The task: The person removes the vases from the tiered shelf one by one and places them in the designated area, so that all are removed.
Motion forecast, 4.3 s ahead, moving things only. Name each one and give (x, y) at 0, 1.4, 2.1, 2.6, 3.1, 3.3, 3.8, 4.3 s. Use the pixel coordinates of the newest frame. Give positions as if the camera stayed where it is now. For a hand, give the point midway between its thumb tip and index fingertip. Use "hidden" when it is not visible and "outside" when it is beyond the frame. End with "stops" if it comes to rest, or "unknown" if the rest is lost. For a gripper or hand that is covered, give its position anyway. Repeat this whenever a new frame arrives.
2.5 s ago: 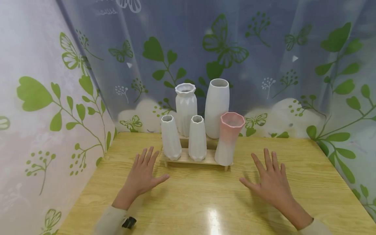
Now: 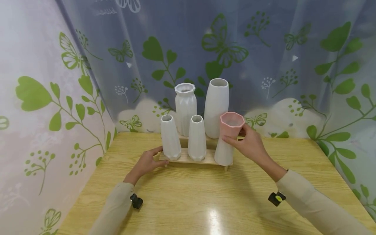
pink and white gradient vase: (227, 138) (252, 137) (272, 133) (283, 132) (295, 131) (299, 131) (307, 132) (310, 134)
right hand: (225, 130) (250, 128) (269, 126) (281, 126) (291, 126) (295, 127) (303, 126) (306, 128)

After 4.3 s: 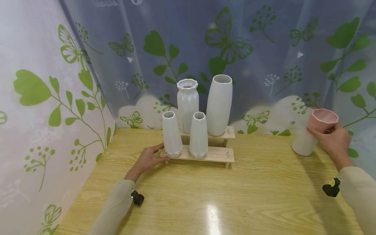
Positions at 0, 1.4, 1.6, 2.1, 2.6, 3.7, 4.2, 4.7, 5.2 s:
right hand: (309, 127) (314, 127) (314, 127) (322, 129) (317, 128) (277, 125) (257, 126) (238, 127) (219, 131)

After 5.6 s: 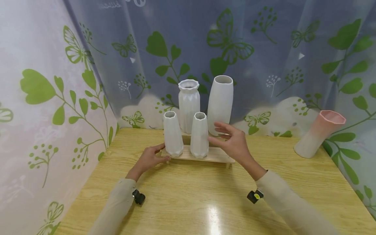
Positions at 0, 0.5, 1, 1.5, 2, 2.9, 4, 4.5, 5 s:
small white ribbed vase: (200, 135) (200, 135) (200, 135) (200, 136) (200, 135) (204, 135) (228, 135) (242, 135) (257, 136)
right hand: (211, 130) (203, 129) (198, 130) (199, 131) (199, 131) (203, 131) (226, 129) (240, 129) (256, 130)

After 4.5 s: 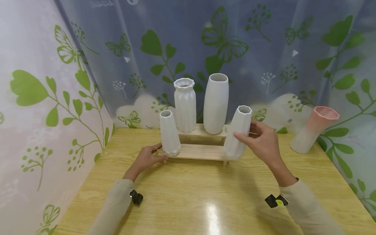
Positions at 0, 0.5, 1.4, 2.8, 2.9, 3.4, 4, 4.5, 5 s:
small white ribbed vase: (238, 133) (253, 133) (270, 131) (283, 129) (284, 129) stops
right hand: (237, 127) (252, 128) (267, 127) (280, 124) (281, 124) (281, 124) (282, 124) (284, 125) (290, 128)

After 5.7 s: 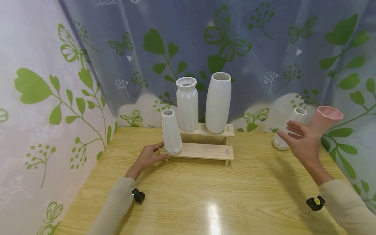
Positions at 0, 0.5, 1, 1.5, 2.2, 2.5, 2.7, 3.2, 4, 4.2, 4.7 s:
right hand: (278, 126) (259, 124) (244, 124) (227, 126) (204, 127) (195, 127) (189, 128) (178, 127) (171, 127) stops

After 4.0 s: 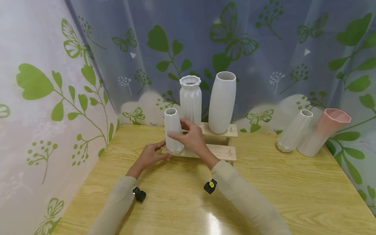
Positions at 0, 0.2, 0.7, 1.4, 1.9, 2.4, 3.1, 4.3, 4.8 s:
small white ribbed vase: (174, 131) (174, 131) (174, 131) (175, 132) (181, 132) (187, 133) (203, 133) (236, 134) (250, 133)
right hand: (173, 126) (173, 126) (173, 126) (175, 126) (180, 126) (187, 127) (203, 127) (235, 127) (249, 127)

